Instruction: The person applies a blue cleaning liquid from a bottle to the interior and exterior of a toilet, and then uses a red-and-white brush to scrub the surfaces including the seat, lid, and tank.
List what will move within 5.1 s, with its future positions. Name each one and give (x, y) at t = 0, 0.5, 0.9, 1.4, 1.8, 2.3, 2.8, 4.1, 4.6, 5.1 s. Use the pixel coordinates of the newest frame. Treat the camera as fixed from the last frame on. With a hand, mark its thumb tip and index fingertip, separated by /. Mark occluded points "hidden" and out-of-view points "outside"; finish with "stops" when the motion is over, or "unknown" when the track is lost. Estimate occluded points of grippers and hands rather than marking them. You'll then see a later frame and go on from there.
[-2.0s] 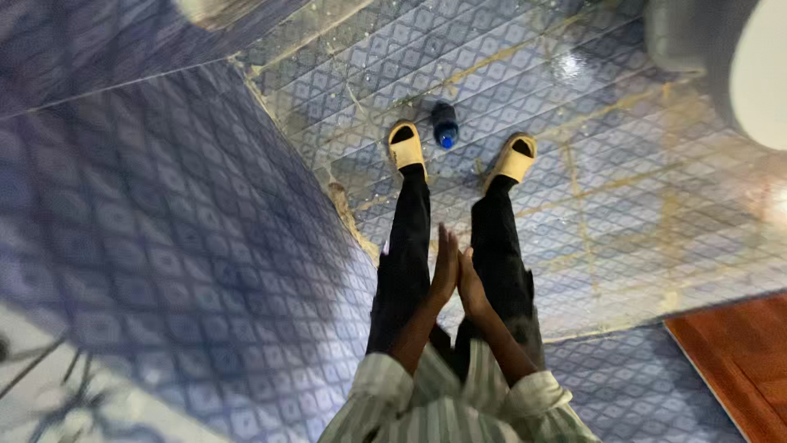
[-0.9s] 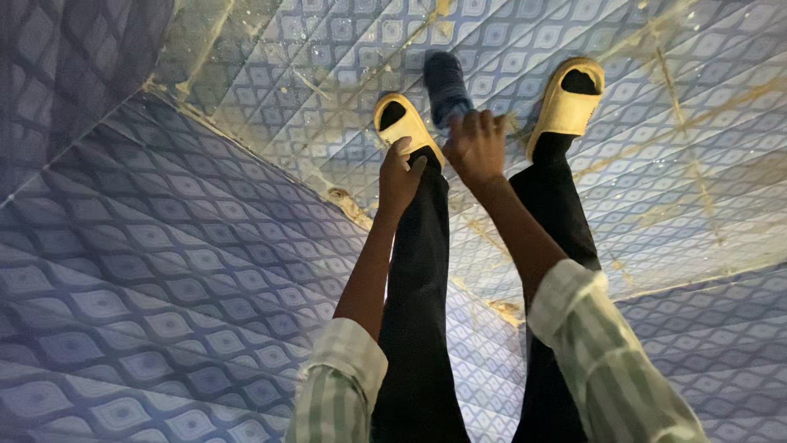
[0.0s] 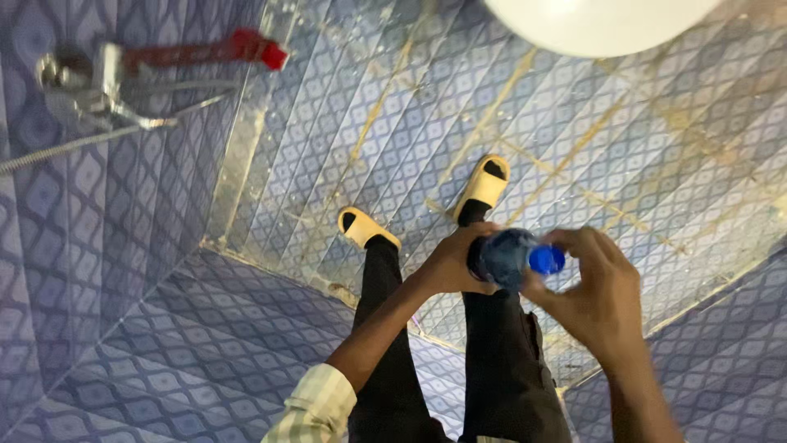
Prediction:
plastic bottle of blue cleaner: (508, 258) (612, 149) (594, 89) (564, 44) outside outside outside (519, 55) (504, 62) (476, 51)
white toilet lid: (600, 17) (600, 17) (600, 17) (600, 17) (600, 17) (600, 17) (600, 17) (600, 17) outside outside
left hand: (493, 294)/(496, 231) (579, 223)/(564, 168) (573, 146)/(557, 133) (543, 99)/(532, 101) (585, 79)/(570, 87) (569, 59)/(552, 66) (564, 58)/(548, 68) (510, 130)/(499, 102) (498, 136)/(487, 107) (481, 130)/(470, 99)
right hand: (526, 272)/(546, 238) (591, 218)/(608, 149) (559, 145)/(564, 116) (534, 100)/(548, 65) (574, 68)/(583, 43) (557, 51)/(565, 30) (550, 54)/(559, 26) outside outside outside

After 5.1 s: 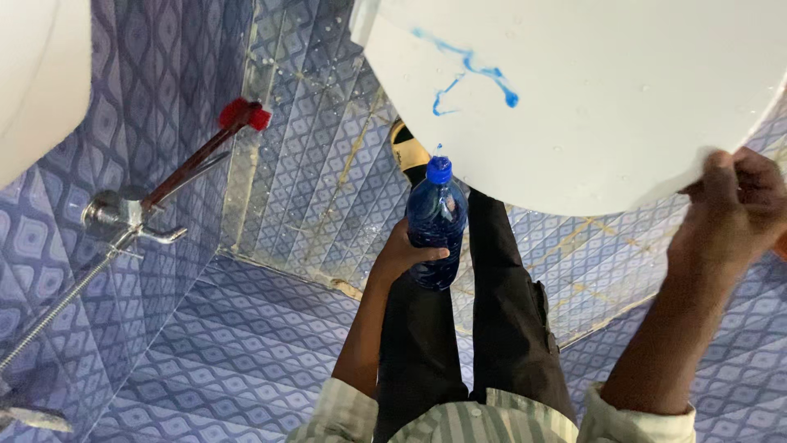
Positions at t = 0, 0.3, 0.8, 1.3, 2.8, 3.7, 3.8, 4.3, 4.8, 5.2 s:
plastic bottle of blue cleaner: (435, 226) (429, 230) (409, 245) (394, 244) (386, 250) (505, 246) (513, 251) (517, 263) (534, 267) (540, 283)
white toilet lid: (572, 80) (568, 98) (516, 91) (445, 65) (182, 22) stops
white toilet seat: hidden hidden hidden hidden (484, 62) (484, 62) (484, 62) (484, 62) (488, 69) (466, 91)
left hand: (446, 255)/(439, 218) (440, 259)/(434, 221) (422, 273)/(412, 234) (406, 268)/(401, 235) (398, 275)/(392, 240) (412, 184)/(415, 190) (424, 158)/(424, 159) (427, 154)/(429, 158) (423, 154)/(426, 159) (351, 186)/(361, 187)
right hand: (715, 162)/(718, 159) (739, 186)/(737, 176) (716, 164)/(710, 152) (657, 103)/(652, 89) outside (504, 262)/(489, 236) (514, 266)/(498, 238) (519, 281)/(499, 250) (539, 287)/(514, 255) (544, 306)/(520, 267)

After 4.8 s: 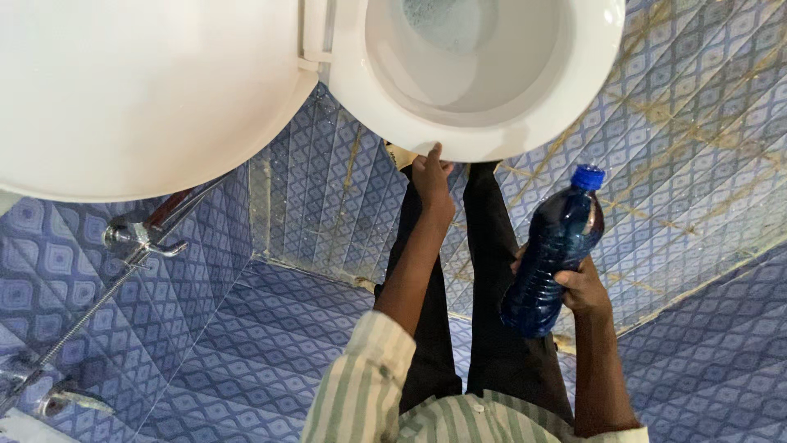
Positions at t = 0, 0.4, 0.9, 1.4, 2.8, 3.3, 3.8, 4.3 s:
plastic bottle of blue cleaner: (553, 256) (560, 273) (478, 239) (520, 212) (419, 199) (385, 157) (440, 194) (407, 170)
white toilet seat: (473, 47) (432, 81) (193, 81) (158, 78) (165, 75) stops
left hand: (433, 144)/(438, 148) (351, 189)/(365, 188) (238, 184)/(272, 190) (186, 189)/(242, 181) (432, 216)/(425, 192) (394, 178)/(393, 159) (445, 205)/(452, 197) (411, 177)/(417, 172)
right hand: (557, 278)/(533, 244) (562, 299)/(539, 256) (472, 250)/(472, 216) (510, 213)/(513, 201) (408, 196)/(413, 181) (368, 159)/(378, 141) (425, 188)/(434, 175) (391, 160)/(400, 152)

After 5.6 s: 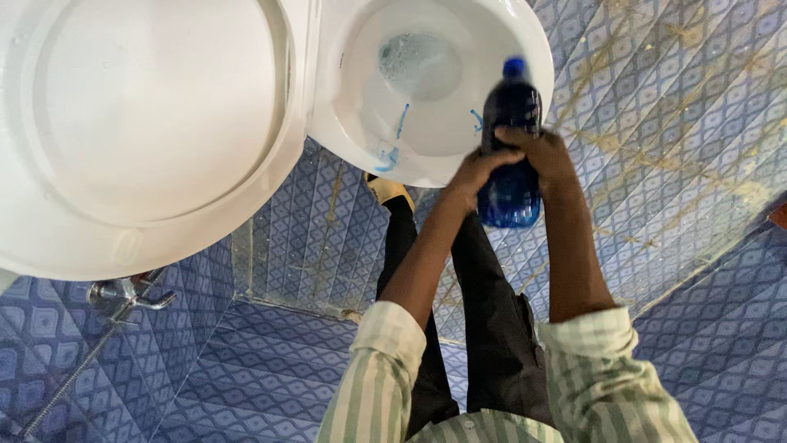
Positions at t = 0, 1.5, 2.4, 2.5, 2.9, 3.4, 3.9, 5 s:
plastic bottle of blue cleaner: (510, 148) (396, 80) (381, 131) (385, 156) (400, 150) (436, 200) (418, 194) (455, 297)
left hand: (517, 157)/(520, 152) (396, 96)/(399, 87) (384, 141)/(385, 130) (387, 164)/(391, 153) (401, 157)/(404, 145) (435, 203)/(437, 194) (427, 206)/(421, 187) (464, 359)/(432, 292)
right hand: (502, 134)/(504, 136) (378, 70)/(387, 67) (357, 127)/(370, 111) (363, 154)/(373, 143) (378, 148)/(388, 134) (414, 193)/(426, 167) (400, 199)/(405, 169) (455, 277)/(452, 247)

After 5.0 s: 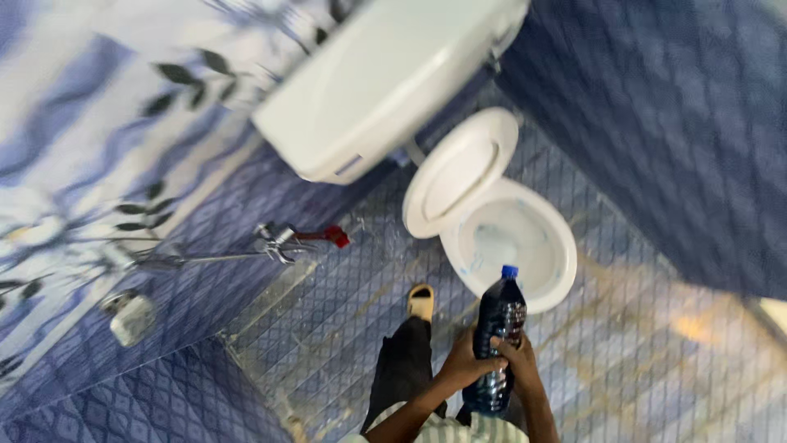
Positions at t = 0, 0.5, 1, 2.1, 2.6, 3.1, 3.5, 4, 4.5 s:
plastic bottle of blue cleaner: (496, 345) (387, 246) (339, 163) (415, 37) (331, 163) (343, 199) (349, 236) (325, 277) (354, 294)
left hand: (505, 363)/(496, 327) (408, 260)/(396, 238) (340, 165)/(343, 156) (398, 30)/(424, 33) (337, 191)/(329, 162) (338, 207)/(346, 188) (348, 263)/(333, 225) (335, 312)/(304, 272) (310, 296)/(308, 282)
right hand: (494, 340)/(494, 328) (370, 248)/(375, 217) (313, 153)/(331, 148) (381, 31)/(420, 39) (292, 151)/(339, 121) (330, 200)/(349, 180) (343, 245)/(354, 225) (329, 307)/(328, 280) (346, 312)/(351, 290)

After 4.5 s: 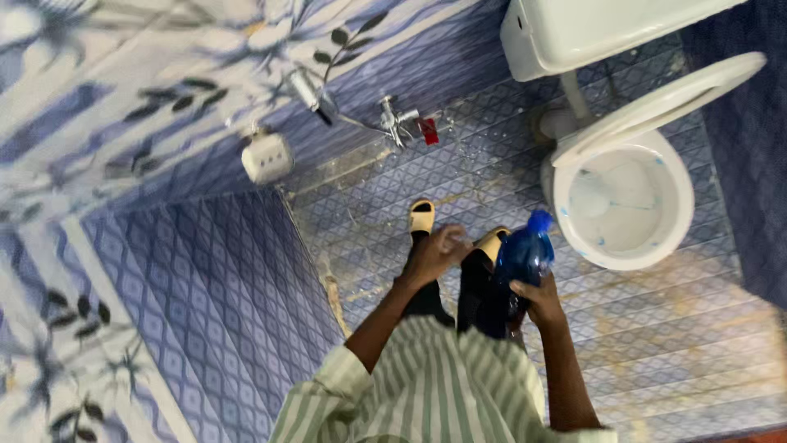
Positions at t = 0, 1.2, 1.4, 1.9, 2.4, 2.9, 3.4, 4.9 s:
plastic bottle of blue cleaner: (523, 267) (471, 301) (466, 300) (469, 294) (484, 296) (481, 302) (483, 322) (490, 318)
red-and-white toilet brush: (423, 128) (439, 189) (419, 206) (388, 231) (393, 234) (393, 234) (400, 241) (415, 234)
left hand: (468, 248)/(463, 228) (379, 234)/(371, 227) (351, 253)/(337, 253) (313, 289)/(304, 289) (318, 290)/(306, 291) (317, 291)/(304, 292) (324, 296)/(311, 299) (341, 294)/(332, 295)
right hand: (512, 284)/(515, 258) (463, 306)/(477, 286) (458, 305)/(478, 279) (449, 286)/(466, 262) (461, 289)/(472, 268) (460, 299)/(468, 276) (458, 315)/(470, 285) (473, 309)/(487, 284)

